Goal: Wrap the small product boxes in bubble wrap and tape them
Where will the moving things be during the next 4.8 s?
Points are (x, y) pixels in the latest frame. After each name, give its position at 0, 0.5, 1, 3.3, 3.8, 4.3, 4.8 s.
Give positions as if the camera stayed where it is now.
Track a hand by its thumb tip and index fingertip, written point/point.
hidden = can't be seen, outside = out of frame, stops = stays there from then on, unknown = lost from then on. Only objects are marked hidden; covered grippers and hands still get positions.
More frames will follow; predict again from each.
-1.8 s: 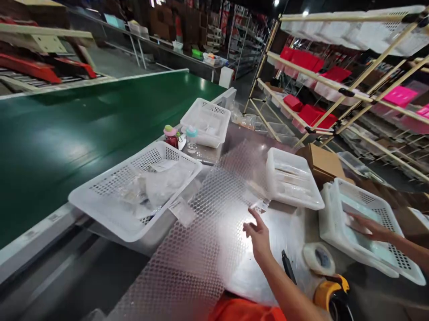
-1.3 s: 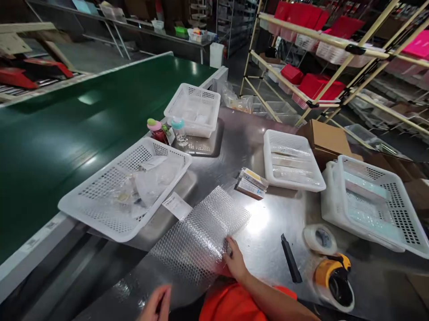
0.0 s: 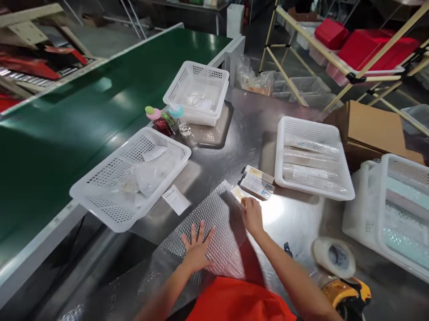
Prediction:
clear bubble wrap sheet: (191, 248) (184, 255) (180, 250) stops
small white and yellow product box: (240, 195) (226, 206) (227, 208) (227, 208) (224, 203) stops
right hand: (244, 205)/(241, 199) (230, 216)/(228, 210) (234, 220)/(236, 210) (238, 217)/(239, 210) (222, 207)/(222, 197) stops

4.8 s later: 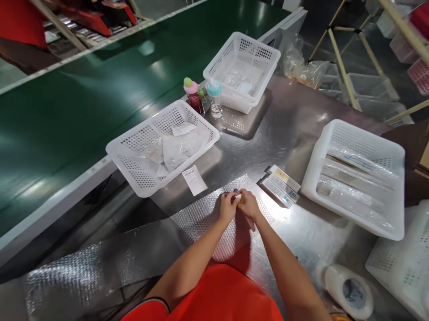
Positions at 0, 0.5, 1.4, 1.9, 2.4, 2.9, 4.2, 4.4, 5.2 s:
small white and yellow product box: (238, 198) (271, 243) outside outside outside outside outside outside outside
left hand: (236, 198)/(238, 195) (267, 236)/(272, 229) outside outside outside outside/(287, 315) outside outside outside/(280, 308)
right hand: (238, 202)/(237, 194) (264, 239)/(270, 230) outside outside outside outside/(295, 317) outside/(290, 317) outside outside/(286, 316)

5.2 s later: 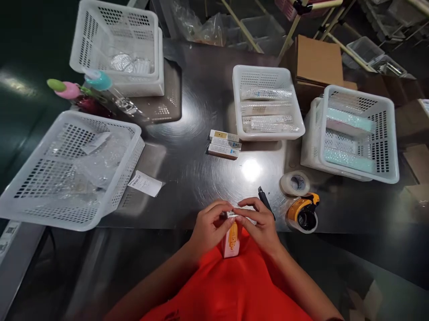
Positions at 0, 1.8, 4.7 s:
small white and yellow product box: (233, 235) (238, 225) (222, 217)
orange tape dispenser: (303, 212) (315, 262) hidden
left hand: (233, 216)/(234, 211) (244, 232)/(245, 227) (228, 220)/(233, 215)
right hand: (237, 216)/(232, 210) (333, 248)/(325, 249) unknown

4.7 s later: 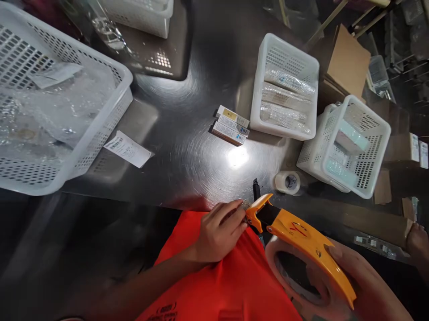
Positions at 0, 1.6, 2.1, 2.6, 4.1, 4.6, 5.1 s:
small white and yellow product box: (243, 214) (222, 187) (202, 179) stops
orange tape dispenser: hidden hidden (294, 223) (283, 233) (268, 236) (305, 222) (287, 211)
strip of clear tape: hidden hidden hidden hidden hidden (230, 184) (250, 196)
left hand: (242, 216)/(248, 212) (223, 188)/(223, 183) (196, 164)/(195, 164) (241, 188)/(248, 202) (235, 196)/(238, 206) (231, 181)/(232, 184) (249, 195)/(247, 194)

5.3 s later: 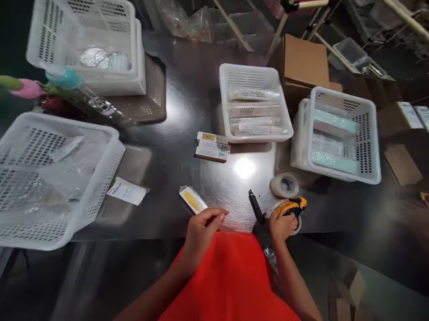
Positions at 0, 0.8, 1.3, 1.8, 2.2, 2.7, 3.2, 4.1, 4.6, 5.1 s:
small white and yellow product box: (194, 202) (193, 201) (193, 194) (204, 215) (211, 237) (207, 249) (208, 242) (207, 243) (207, 240) (209, 237)
orange tape dispenser: (288, 213) (278, 214) stops
strip of clear tape: (226, 215) (241, 187) hidden hidden hidden hidden hidden (210, 191) stops
left hand: (224, 215)/(227, 215) (191, 201)/(184, 194) (189, 195)/(185, 194) (194, 208)/(190, 194) (201, 243)/(202, 225) (198, 238)/(201, 235) (196, 237)/(189, 225) (196, 223)/(196, 223) (198, 229)/(200, 220) (199, 234)/(203, 227)
right hand: (276, 211)/(289, 213) (229, 196)/(234, 182) (189, 198)/(194, 177) (198, 213)/(214, 187) (209, 234)/(232, 204) (206, 237)/(225, 201) (201, 237)/(218, 204) (200, 229)/(212, 194) (204, 230)/(207, 201) (204, 230)/(214, 197)

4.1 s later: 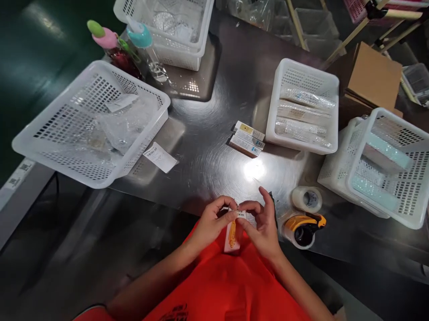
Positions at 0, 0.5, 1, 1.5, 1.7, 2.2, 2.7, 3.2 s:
small white and yellow product box: (234, 232) (235, 228) (237, 225) (246, 227) (245, 226) (247, 228) (250, 228) (251, 232)
strip of clear tape: (258, 185) (258, 188) (260, 187) (248, 208) (246, 213) (246, 219) (248, 221) (251, 223)
left hand: (238, 210)/(235, 211) (238, 217)/(238, 208) (237, 222)/(241, 216) (241, 227)/(247, 220) (243, 227)/(248, 220) (243, 228)/(247, 221) (247, 234)/(245, 216) (249, 237)/(253, 217)
right hand: (240, 218)/(259, 188) (242, 220)/(254, 193) (246, 220)/(262, 191) (247, 205)/(253, 212) (243, 208)/(250, 213) (240, 218)/(249, 216) (242, 221)/(252, 220) (248, 218)/(250, 217)

